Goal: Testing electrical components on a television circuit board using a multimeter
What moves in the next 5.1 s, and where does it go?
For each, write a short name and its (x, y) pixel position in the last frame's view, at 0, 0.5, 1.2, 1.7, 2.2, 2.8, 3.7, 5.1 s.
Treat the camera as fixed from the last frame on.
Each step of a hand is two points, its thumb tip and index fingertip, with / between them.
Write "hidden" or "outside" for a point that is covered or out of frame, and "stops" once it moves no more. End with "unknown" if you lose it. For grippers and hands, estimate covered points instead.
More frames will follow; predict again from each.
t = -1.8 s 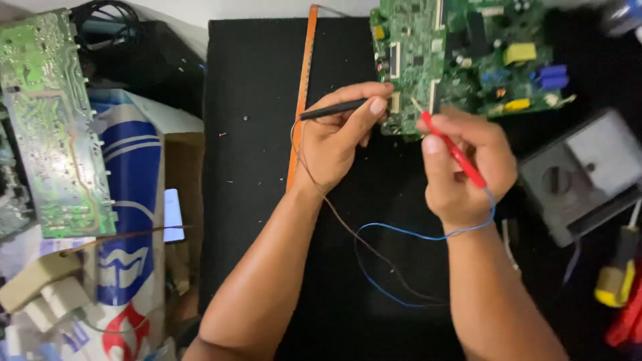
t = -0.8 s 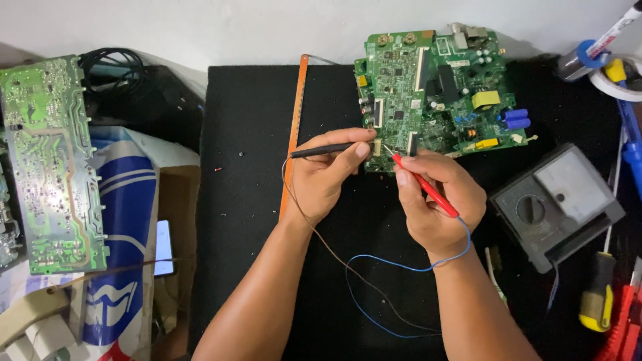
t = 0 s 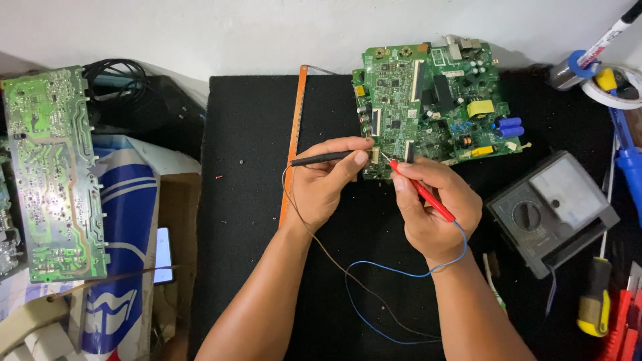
red multimeter probe: (421, 191) (426, 190) (423, 190) (422, 190) (424, 192) (424, 190) (423, 190) (414, 169)

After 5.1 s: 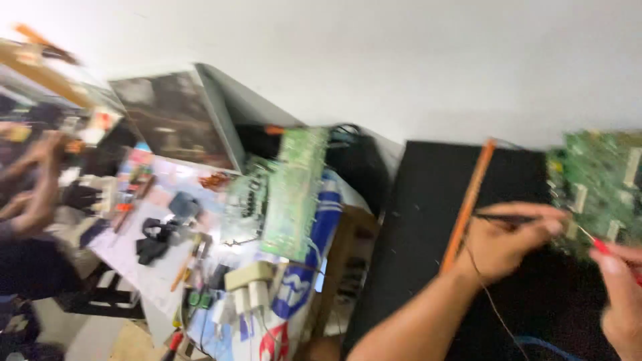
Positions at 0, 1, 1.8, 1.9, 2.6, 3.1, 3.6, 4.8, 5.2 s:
red multimeter probe: (620, 262) (639, 277) (638, 280) (638, 280) (634, 274) outside outside (638, 276) (635, 273)
left hand: (557, 227)/(561, 217) (558, 222)/(566, 216) (558, 223)/(567, 218) (559, 224)/(566, 217) (555, 223)/(563, 218) (549, 226)/(549, 213) (543, 225)/(544, 212) (557, 224)/(560, 212) (557, 224)/(558, 213)
right hand: (612, 256)/(591, 249) (613, 260)/(614, 248) (610, 259)/(609, 249) (613, 257)/(610, 249) (607, 255)/(605, 244) (621, 252)/(622, 241) (629, 254)/(630, 246) (611, 251)/(609, 245) (608, 250)/(606, 244)

